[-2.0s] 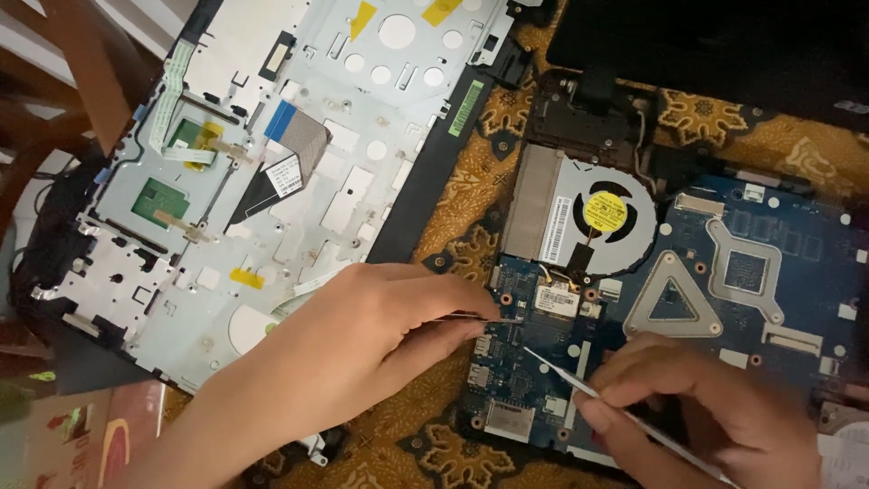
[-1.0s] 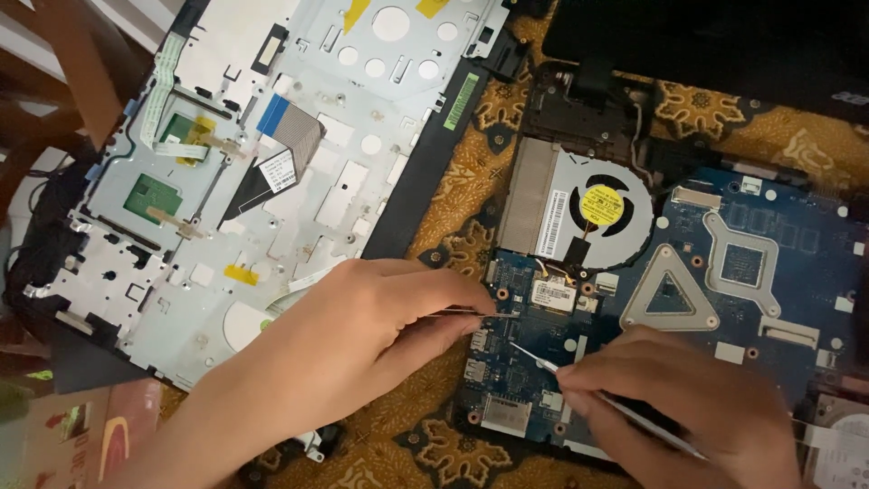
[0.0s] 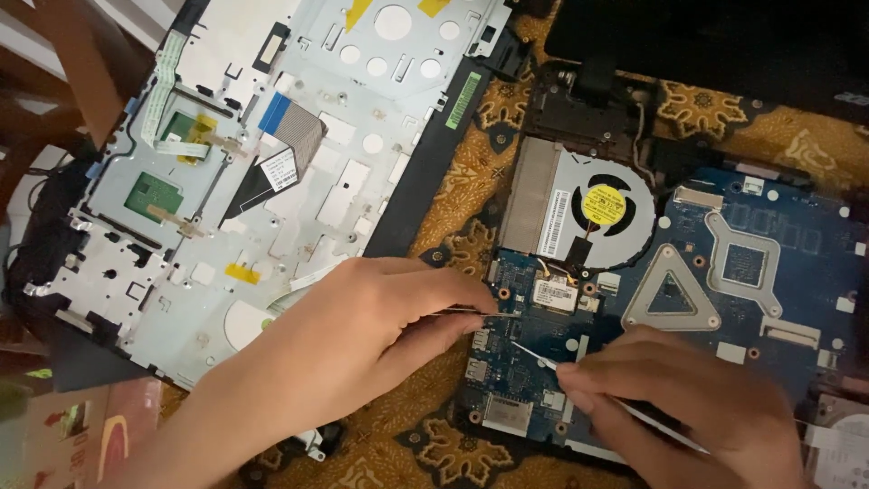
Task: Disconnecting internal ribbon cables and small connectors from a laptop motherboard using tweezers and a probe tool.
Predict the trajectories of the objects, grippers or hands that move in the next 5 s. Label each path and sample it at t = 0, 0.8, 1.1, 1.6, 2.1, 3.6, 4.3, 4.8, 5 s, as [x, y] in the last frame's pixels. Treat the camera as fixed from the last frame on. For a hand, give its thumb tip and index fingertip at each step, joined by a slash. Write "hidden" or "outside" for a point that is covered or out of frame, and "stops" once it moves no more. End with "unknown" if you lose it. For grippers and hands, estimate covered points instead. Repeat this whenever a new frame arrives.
metal tweezers: [459, 312] [459, 312] [459, 311] [460, 313] [459, 313] [459, 313] [458, 311] [441, 311] [442, 366]
thin metal probe tool: [618, 402] [617, 402] [615, 407] [617, 401] [617, 403] [616, 404] [616, 405] [799, 395] [702, 289]
left hand: [471, 324]/[497, 311] [471, 325]/[496, 312] [472, 324]/[494, 311] [473, 328]/[499, 312] [473, 326]/[498, 313] [473, 326]/[499, 313] [470, 325]/[495, 313] [470, 326]/[482, 303] [460, 388]/[483, 368]
right hand: [589, 407]/[558, 364] [589, 408]/[563, 361] [586, 409]/[557, 368] [583, 403]/[557, 361] [581, 400]/[552, 365] [583, 402]/[552, 361] [581, 393]/[549, 372] [813, 362]/[749, 399] [685, 323]/[629, 337]

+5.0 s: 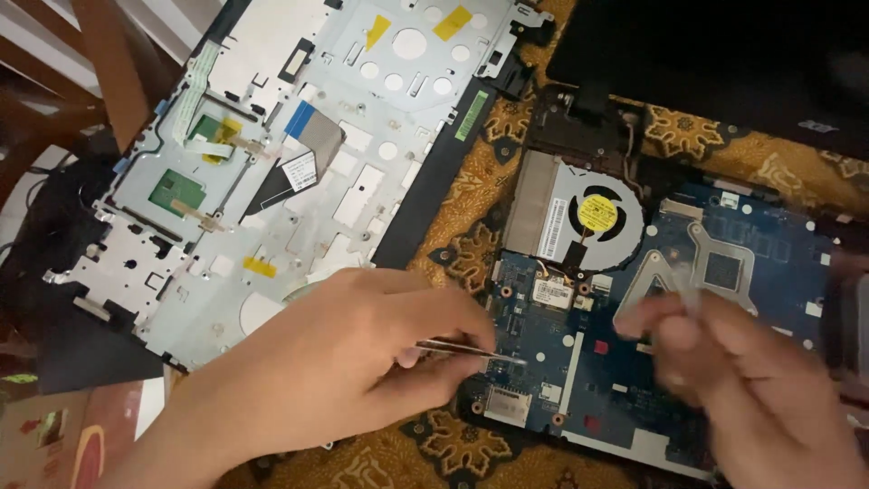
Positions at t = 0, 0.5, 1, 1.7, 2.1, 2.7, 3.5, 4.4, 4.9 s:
metal tweezers: [455, 349] [454, 337] [463, 331] [467, 323] [466, 323] [467, 322] [467, 321] [465, 311] [490, 429]
thin metal probe tool: [686, 292] [592, 350] [568, 336] [561, 333] [559, 331] [558, 330] [557, 329] [768, 312] outside
left hand: [471, 369]/[492, 351] [464, 352]/[484, 340] [465, 346]/[481, 331] [471, 338]/[485, 323] [470, 333]/[482, 324] [468, 335]/[484, 324] [471, 336]/[485, 324] [470, 330]/[482, 310] [532, 444]/[530, 417]
right hand: [671, 322]/[620, 337] [595, 389]/[574, 328] [609, 397]/[584, 337] [608, 388]/[580, 337] [614, 385]/[581, 332] [613, 378]/[579, 327] [611, 372]/[576, 324] unknown

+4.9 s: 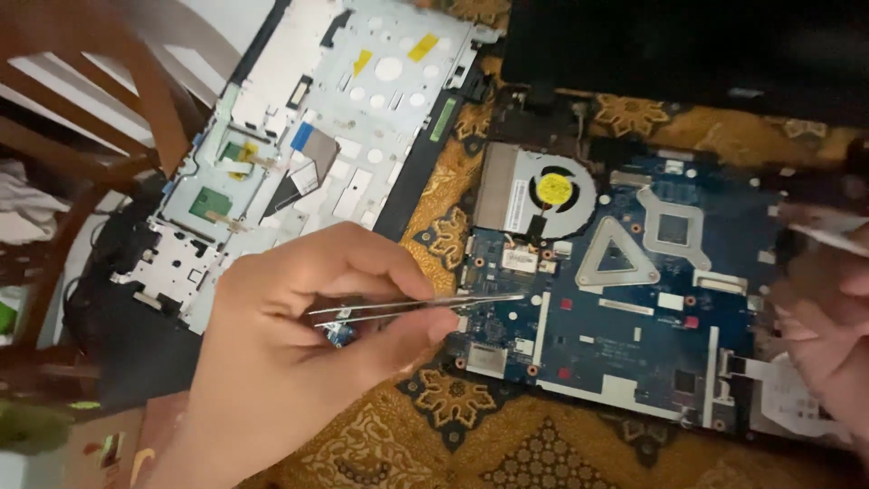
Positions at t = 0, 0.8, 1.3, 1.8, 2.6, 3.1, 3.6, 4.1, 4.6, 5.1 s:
metal tweezers: [410, 307] [424, 308] [429, 309] [404, 298] [408, 296] [411, 295] [412, 295] [411, 295] [406, 292] [402, 295]
thin metal probe tool: [839, 240] [757, 274] [679, 349] [641, 336] [643, 353] [626, 346] [618, 345] [621, 349] [606, 334] [597, 327]
left hand: [444, 320]/[435, 295] [427, 290]/[452, 314] [414, 318]/[428, 302] [430, 302]/[441, 291] [439, 307]/[451, 291] [434, 302]/[449, 294] [431, 299]/[447, 295] [431, 301]/[450, 293] [429, 299]/[443, 291] [427, 302]/[440, 295]
right hand: outside/[863, 254] [780, 285]/[765, 269] [652, 364]/[642, 331] [628, 331]/[605, 323] [632, 362]/[606, 334] [606, 363]/[581, 323] [594, 361]/[565, 319] [598, 367]/[565, 326] [590, 345]/[563, 314] [583, 339]/[562, 306]

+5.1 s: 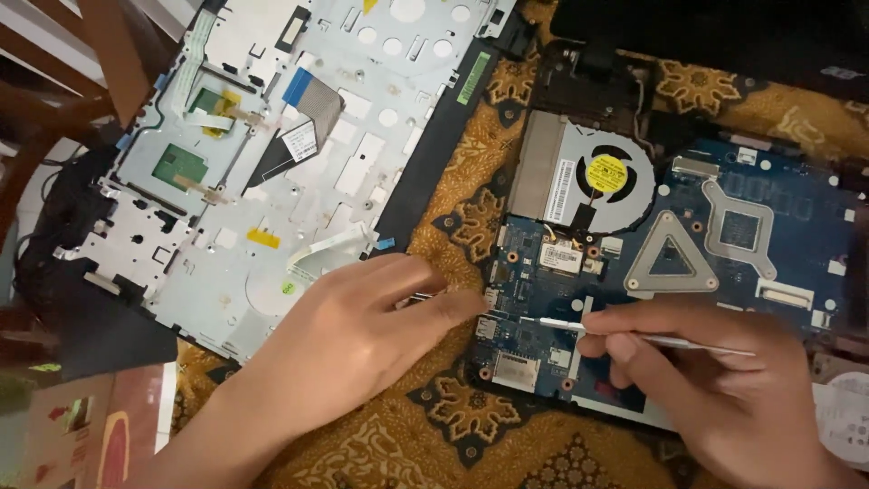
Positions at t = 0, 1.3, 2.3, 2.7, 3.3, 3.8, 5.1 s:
metal tweezers: [425, 296] [425, 295] [427, 296] [427, 296] [498, 336] stops
thin metal probe tool: [641, 337] [640, 337] [636, 338] [646, 339] [698, 357] [682, 371] [691, 386]
left hand: [454, 305]/[473, 299] [459, 306]/[476, 300] [457, 305]/[479, 297] [459, 307]/[476, 302] [485, 334]/[488, 328] [492, 335]/[497, 324] [471, 347]/[494, 318]
right hand: [624, 350]/[599, 309] [624, 352]/[600, 312] [622, 354]/[596, 311] [631, 350]/[607, 310] [673, 366]/[647, 331] [656, 376]/[630, 341] [661, 388]/[631, 352]

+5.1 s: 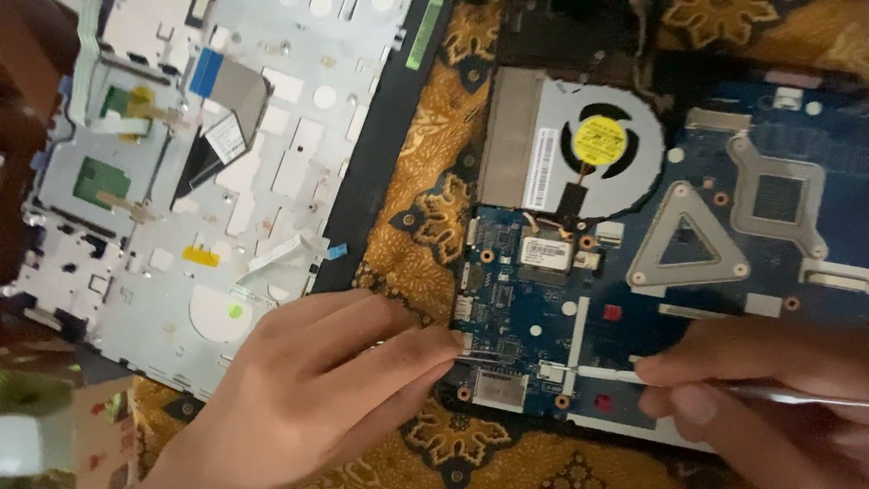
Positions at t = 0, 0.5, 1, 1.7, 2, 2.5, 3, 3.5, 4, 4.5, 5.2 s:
metal tweezers: [466, 356] [394, 337] [391, 338] [381, 339] [381, 340] [380, 338] [402, 340] stops
thin metal probe tool: [713, 387] [717, 381] [713, 378] [692, 373] [690, 374] [697, 373] [704, 373] [693, 376] [692, 376] [678, 378] [680, 380]
left hand: [438, 371]/[458, 341] [443, 346]/[438, 349] [433, 337]/[441, 348] [437, 342]/[438, 356] [433, 340]/[441, 354] [437, 343]/[439, 357] [447, 329]/[449, 351] [446, 331]/[451, 352] [448, 332]/[455, 349] [446, 337]/[458, 346] [452, 341]/[457, 345]
right hand: [677, 389]/[641, 346] [707, 386]/[661, 344] [684, 382]/[646, 342] [661, 389]/[620, 329] [660, 390]/[619, 333] [664, 389]/[622, 333] [676, 383]/[635, 339] [660, 385]/[619, 337] [656, 387]/[616, 332] [646, 381]/[599, 335] [647, 383]/[601, 336]

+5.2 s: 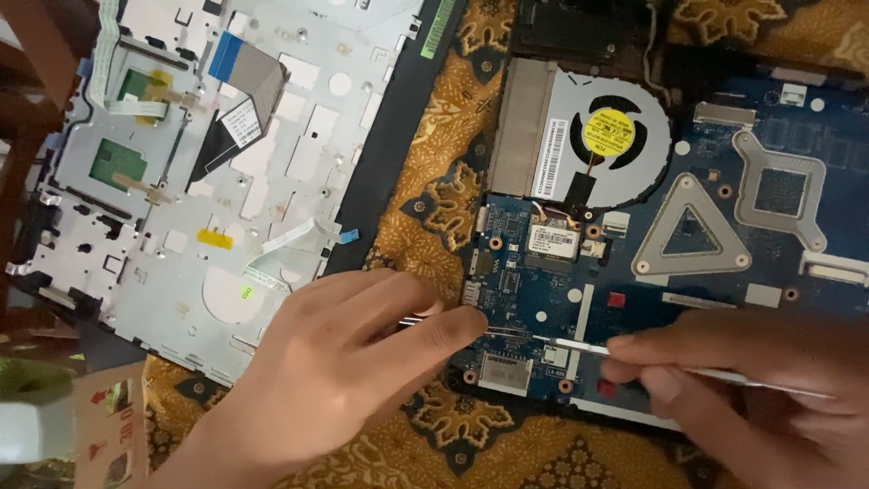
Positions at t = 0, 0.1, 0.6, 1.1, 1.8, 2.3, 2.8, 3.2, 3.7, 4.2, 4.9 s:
metal tweezers: [414, 321] [413, 321] [413, 320] [413, 320] [416, 326] [579, 384] [580, 338] [524, 323] [517, 325] stops
thin metal probe tool: [683, 367] [680, 367] [679, 367] [682, 366] [742, 336] [821, 324] [805, 379] [799, 376] [789, 372] [785, 390] [760, 392]
left hand: [462, 322]/[468, 325] [465, 327]/[469, 325] [460, 325]/[470, 325] [458, 319]/[468, 326] [455, 320]/[473, 325] [537, 414]/[579, 357] [580, 345]/[585, 333] [570, 346]/[580, 327] [561, 348]/[577, 325] [550, 355]/[574, 326] [550, 342]/[567, 331]
right hand: [651, 369]/[606, 324] [653, 375]/[604, 321] [652, 375]/[604, 319] [655, 374]/[603, 322] [788, 352]/[744, 326] [815, 322]/[807, 335] [774, 392]/[732, 337] [783, 384]/[730, 337] [778, 388]/[724, 332] [755, 405]/[706, 348] [731, 403]/[678, 354]

